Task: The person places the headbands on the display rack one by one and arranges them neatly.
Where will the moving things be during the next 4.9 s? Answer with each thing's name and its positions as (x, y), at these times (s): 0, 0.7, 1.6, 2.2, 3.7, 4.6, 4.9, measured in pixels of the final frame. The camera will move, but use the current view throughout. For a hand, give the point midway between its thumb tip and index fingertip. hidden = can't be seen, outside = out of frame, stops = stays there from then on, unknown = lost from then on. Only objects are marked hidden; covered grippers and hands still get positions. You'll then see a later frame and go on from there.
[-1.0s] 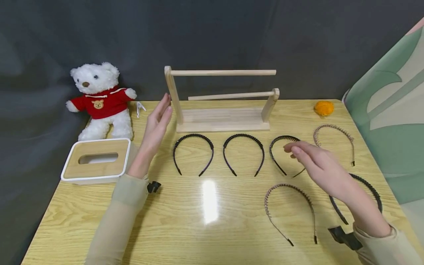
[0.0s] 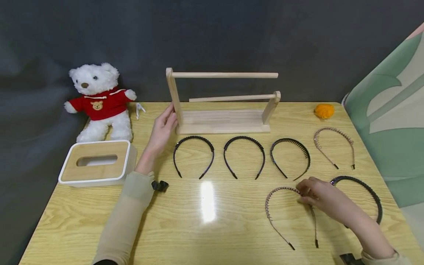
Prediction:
pink toothed headband: (286, 188) (285, 188) (287, 185) (289, 185) (294, 172) (299, 149) (299, 144)
right hand: (302, 195) (301, 194) (304, 192) (307, 191) (314, 186) (316, 173) (316, 165)

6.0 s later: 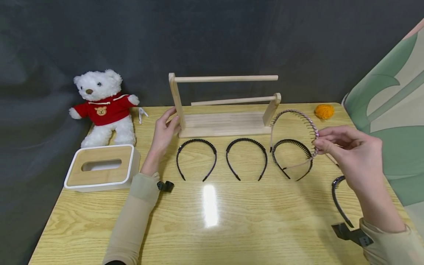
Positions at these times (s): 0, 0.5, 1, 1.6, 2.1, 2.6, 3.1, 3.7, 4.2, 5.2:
pink toothed headband: (303, 116) (305, 102) (307, 85) (306, 75) (306, 71) (301, 63) (288, 60) (282, 60) (273, 58) (244, 55)
right hand: (321, 138) (321, 127) (321, 111) (319, 101) (318, 96) (313, 90) (300, 85) (292, 85) (283, 85) (254, 83)

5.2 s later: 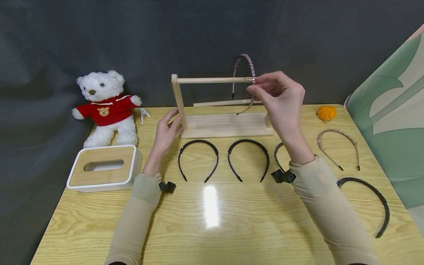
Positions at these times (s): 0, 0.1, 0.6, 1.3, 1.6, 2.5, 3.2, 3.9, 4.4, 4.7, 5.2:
pink toothed headband: (246, 56) (243, 57) (225, 61) (209, 63) (200, 66) (183, 71) (185, 75) stops
right hand: (256, 84) (253, 84) (236, 88) (218, 89) (210, 91) (193, 95) (195, 94) (217, 100) (249, 102) (264, 106) (281, 111)

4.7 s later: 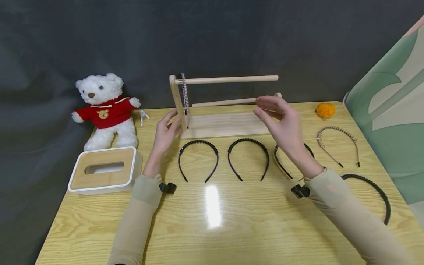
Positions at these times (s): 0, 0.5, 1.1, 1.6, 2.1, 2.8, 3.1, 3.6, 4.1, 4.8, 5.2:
right hand: (262, 105) (279, 109) (309, 119) (332, 138) (352, 152) (368, 170) (368, 176) (370, 178) (375, 179) stops

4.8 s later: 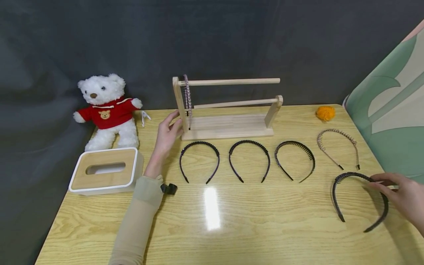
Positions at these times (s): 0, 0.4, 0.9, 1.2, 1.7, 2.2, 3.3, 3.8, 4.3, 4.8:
black toothed headband: (364, 177) (365, 177) (364, 175) (363, 173) (361, 172) (361, 170) (361, 173) (358, 176) (356, 172) (350, 168)

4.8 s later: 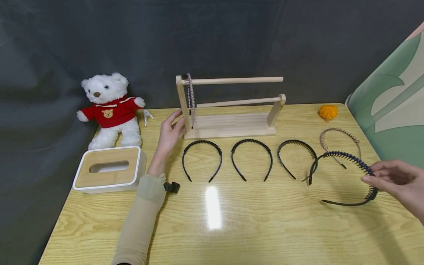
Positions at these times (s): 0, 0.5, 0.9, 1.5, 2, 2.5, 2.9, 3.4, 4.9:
black toothed headband: (362, 163) (354, 159) (348, 151) (343, 141) (336, 128) (330, 115) (328, 108) (322, 100) (316, 74)
right hand: (372, 173) (365, 167) (356, 161) (350, 152) (344, 141) (339, 129) (337, 123) (331, 114) (325, 89)

